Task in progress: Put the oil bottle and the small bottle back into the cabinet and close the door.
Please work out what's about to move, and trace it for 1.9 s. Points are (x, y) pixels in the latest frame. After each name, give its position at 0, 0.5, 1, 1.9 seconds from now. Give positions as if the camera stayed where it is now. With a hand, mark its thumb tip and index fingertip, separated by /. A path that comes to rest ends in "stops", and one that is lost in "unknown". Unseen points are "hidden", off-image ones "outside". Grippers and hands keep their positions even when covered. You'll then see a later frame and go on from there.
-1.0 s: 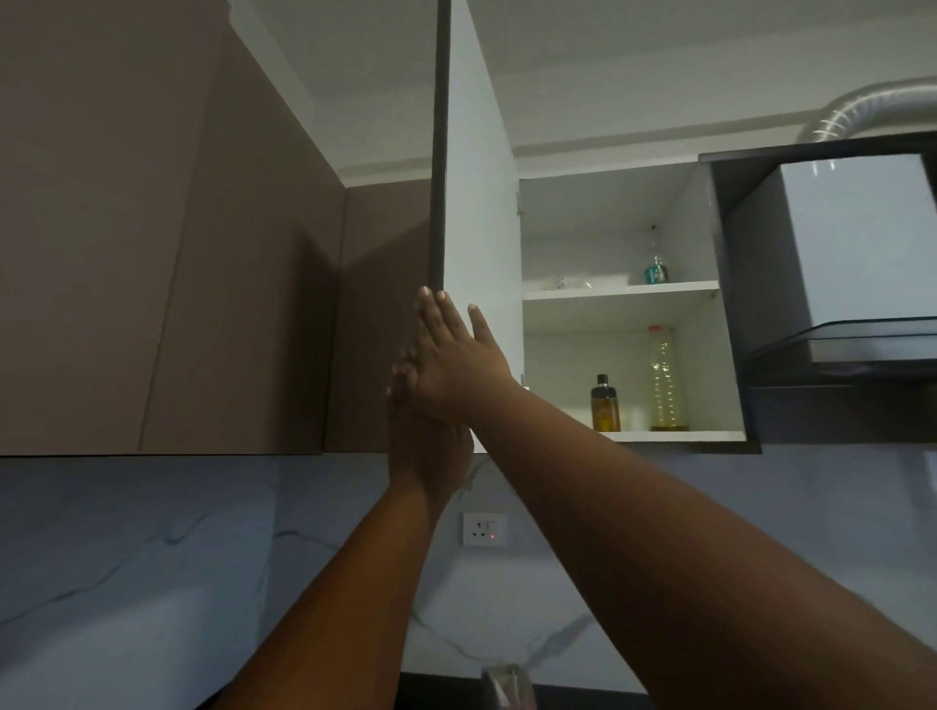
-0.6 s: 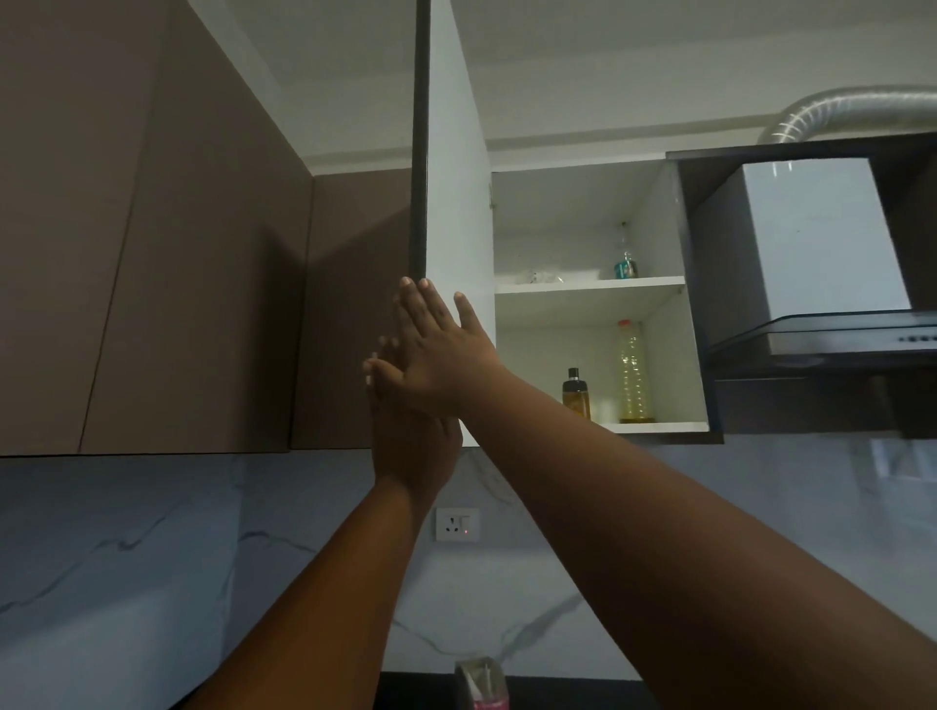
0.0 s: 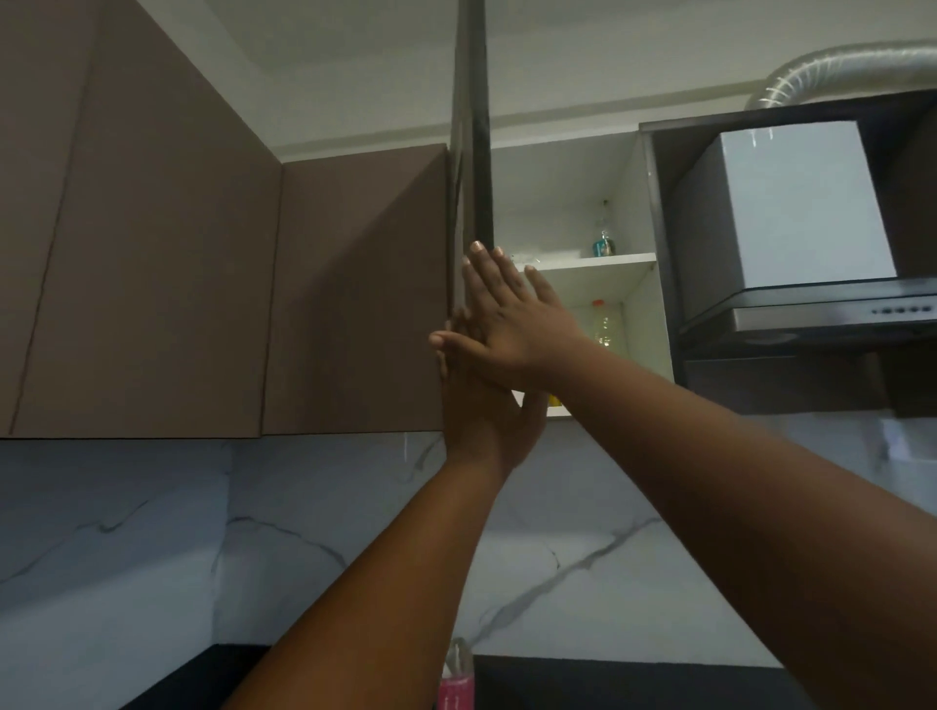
brown cabinet door with paper notices: (470, 205) (573, 245) (573, 279) (571, 300)
left hand: (539, 366)/(485, 306) (636, 425)/(603, 366) (606, 400)/(582, 348) (587, 402)/(559, 366)
right hand: (439, 333)/(468, 252) (632, 347)/(659, 286) (632, 384)/(674, 330) (627, 391)/(658, 355)

